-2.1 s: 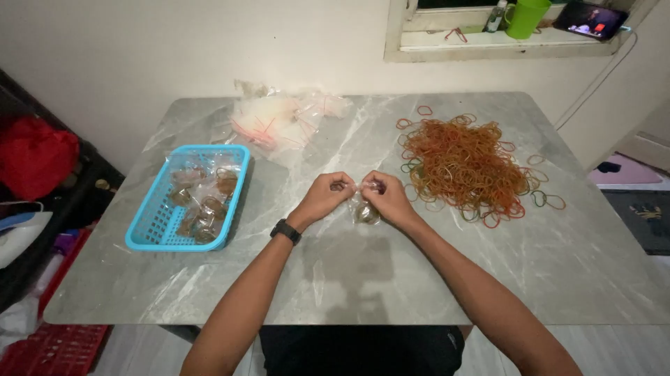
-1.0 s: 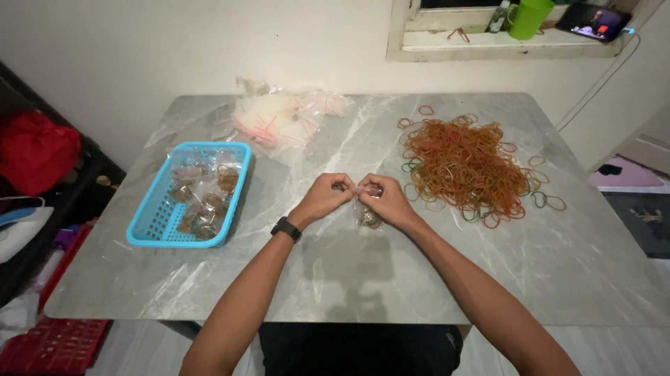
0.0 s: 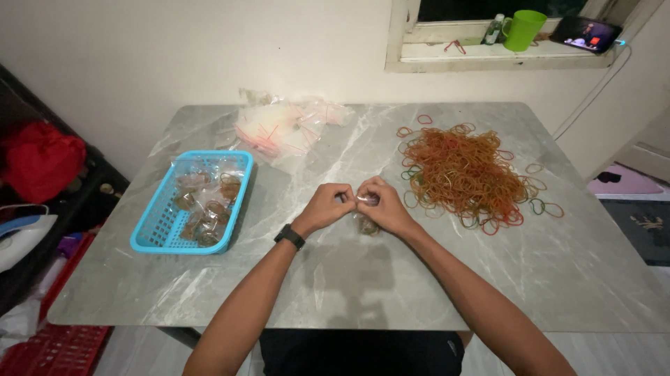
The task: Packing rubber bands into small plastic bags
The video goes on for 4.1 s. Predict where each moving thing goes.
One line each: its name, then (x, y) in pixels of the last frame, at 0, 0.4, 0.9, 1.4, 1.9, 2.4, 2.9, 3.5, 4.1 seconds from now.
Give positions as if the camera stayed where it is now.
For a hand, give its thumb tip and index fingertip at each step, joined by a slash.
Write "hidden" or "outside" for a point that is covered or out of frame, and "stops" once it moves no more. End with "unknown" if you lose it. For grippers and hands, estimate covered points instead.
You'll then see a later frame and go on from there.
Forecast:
small plastic bag of rubber bands: (367, 220) (365, 219) (361, 214) (360, 216) (354, 205) (347, 193) (354, 188) (355, 192) (266, 143)
left hand: (358, 205)/(354, 207) (354, 204)/(348, 206) (351, 200)/(350, 200) (355, 200)/(354, 199) (348, 191)/(345, 190) (336, 179)/(336, 176) (358, 185)/(352, 177) (352, 182)/(352, 182) (262, 140)/(263, 137)
right hand: (356, 206)/(358, 199) (357, 205)/(359, 199) (359, 200)/(361, 197) (358, 199)/(361, 198) (361, 193)/(362, 194) (362, 186)/(363, 176) (359, 190)/(357, 185) (358, 191)/(359, 193) (374, 189)/(377, 181)

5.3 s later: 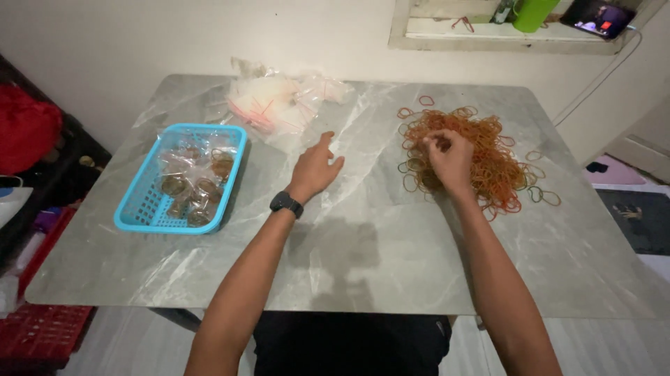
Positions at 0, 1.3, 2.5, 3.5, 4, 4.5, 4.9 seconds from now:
small bunch of rubber bands: (429, 141) (366, 167) (363, 175) (355, 175) (357, 172) (347, 173) (346, 170)
left hand: (343, 161)/(333, 135) (362, 163)/(364, 161) (354, 176)/(349, 176) (350, 171)/(355, 162) (357, 170)/(356, 168) (340, 169)/(340, 167) (336, 164)/(333, 158)
right hand: (428, 138)/(428, 137) (373, 158)/(373, 158) (366, 160)/(364, 176) (361, 174)/(361, 165) (371, 173)/(366, 167) (362, 179)/(363, 171) (407, 164)/(413, 153)

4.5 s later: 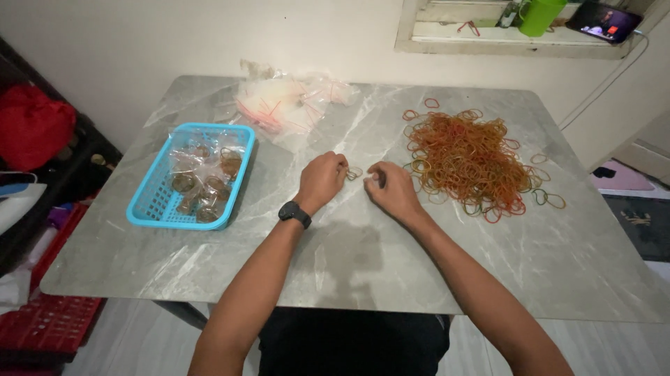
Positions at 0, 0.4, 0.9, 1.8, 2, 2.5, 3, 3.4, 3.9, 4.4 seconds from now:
left hand: (345, 170)/(346, 167) (341, 164)/(339, 159) (344, 165)/(340, 160) (345, 165)/(342, 158) (347, 163)/(344, 153) (364, 167)/(365, 155) (363, 174)/(360, 175) (355, 168)/(352, 171) (345, 164)/(338, 170) (344, 164)/(339, 156)
right hand: (367, 180)/(368, 172) (411, 166)/(418, 155) (412, 169)/(416, 167) (428, 149)/(430, 131) (426, 148)/(436, 126) (395, 164)/(394, 145) (380, 176)/(375, 159) (370, 180)/(366, 165) (382, 181)/(381, 172) (422, 168)/(427, 162)

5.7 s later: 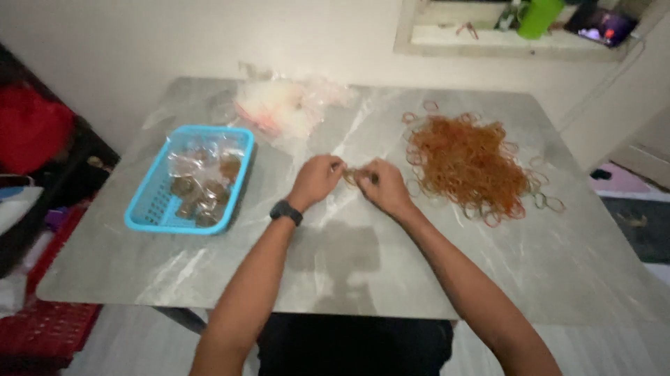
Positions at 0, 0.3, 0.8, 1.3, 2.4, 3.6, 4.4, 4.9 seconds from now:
left hand: (345, 166)/(344, 169) (343, 174)/(341, 174) (341, 177)/(337, 173) (323, 162)/(321, 166) (350, 184)/(352, 174) (349, 181)/(349, 178) (344, 168)/(345, 156) (342, 169)/(349, 151)
right hand: (359, 178)/(356, 174) (353, 196)/(351, 184) (354, 189)/(350, 185) (354, 189)/(354, 185) (358, 190)/(357, 174) (365, 183)/(359, 162) (372, 177)/(377, 177) (359, 182)/(357, 178)

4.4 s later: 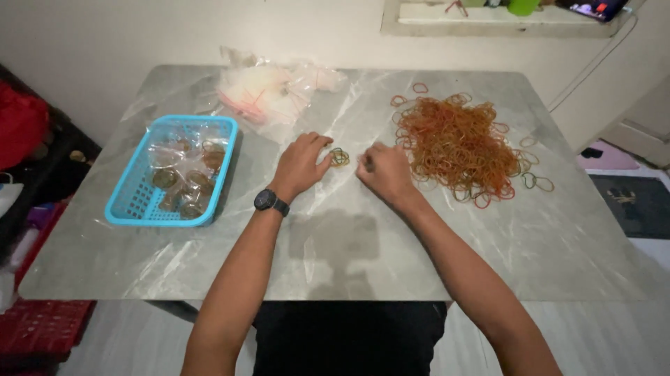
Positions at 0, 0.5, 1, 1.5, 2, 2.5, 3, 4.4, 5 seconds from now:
green rubber band: hidden hidden hidden hidden (373, 141) (335, 151) hidden hidden hidden
left hand: (331, 154)/(332, 142) (329, 155)/(336, 137) (336, 165)/(337, 163) (342, 162)/(338, 146) (329, 150)/(333, 134) (330, 153)/(337, 140) (340, 168)/(335, 162) (289, 145)/(287, 138) (285, 142)/(290, 138)
right hand: (360, 163)/(365, 163) (348, 168)/(345, 164) (407, 150)/(409, 152) (399, 147)/(406, 140) (371, 150)/(368, 146) (344, 171)/(338, 169) (377, 155)/(383, 143) (367, 154)/(367, 152) (344, 171)/(341, 162)

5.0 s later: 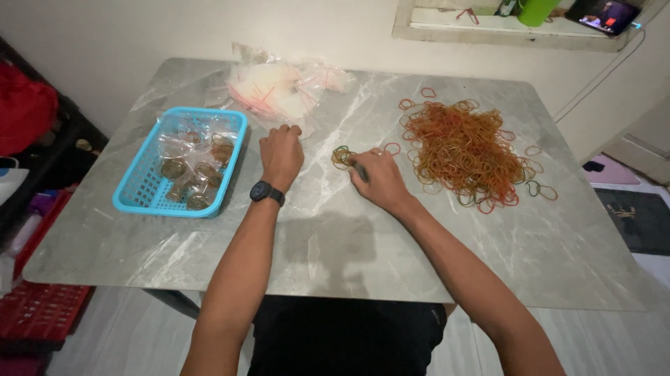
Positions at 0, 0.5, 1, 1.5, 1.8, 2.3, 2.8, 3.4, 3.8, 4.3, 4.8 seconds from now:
empty clear plastic bag: (298, 128) (352, 142) (355, 153) (359, 151) (373, 154) (366, 153) (364, 147) (360, 148) (357, 150) (360, 156) (332, 138)
left hand: (294, 139)/(298, 135) (344, 150)/(353, 145) (349, 141)/(347, 127) (354, 148)/(355, 141) (367, 161)/(376, 146) (356, 160)/(361, 145) (358, 154)/(351, 139) (349, 140)/(350, 149) (357, 159)/(357, 124) (357, 168)/(364, 145) (333, 146)/(334, 128)
right hand: (351, 169)/(349, 160) (363, 159)/(373, 126) (361, 153)/(361, 152) (360, 157)/(364, 154) (378, 151)/(374, 141) (378, 149)/(378, 143) (377, 144)/(382, 138) (374, 151)/(370, 142) (367, 147)/(369, 142) (362, 162)/(361, 148) (352, 174)/(344, 158)

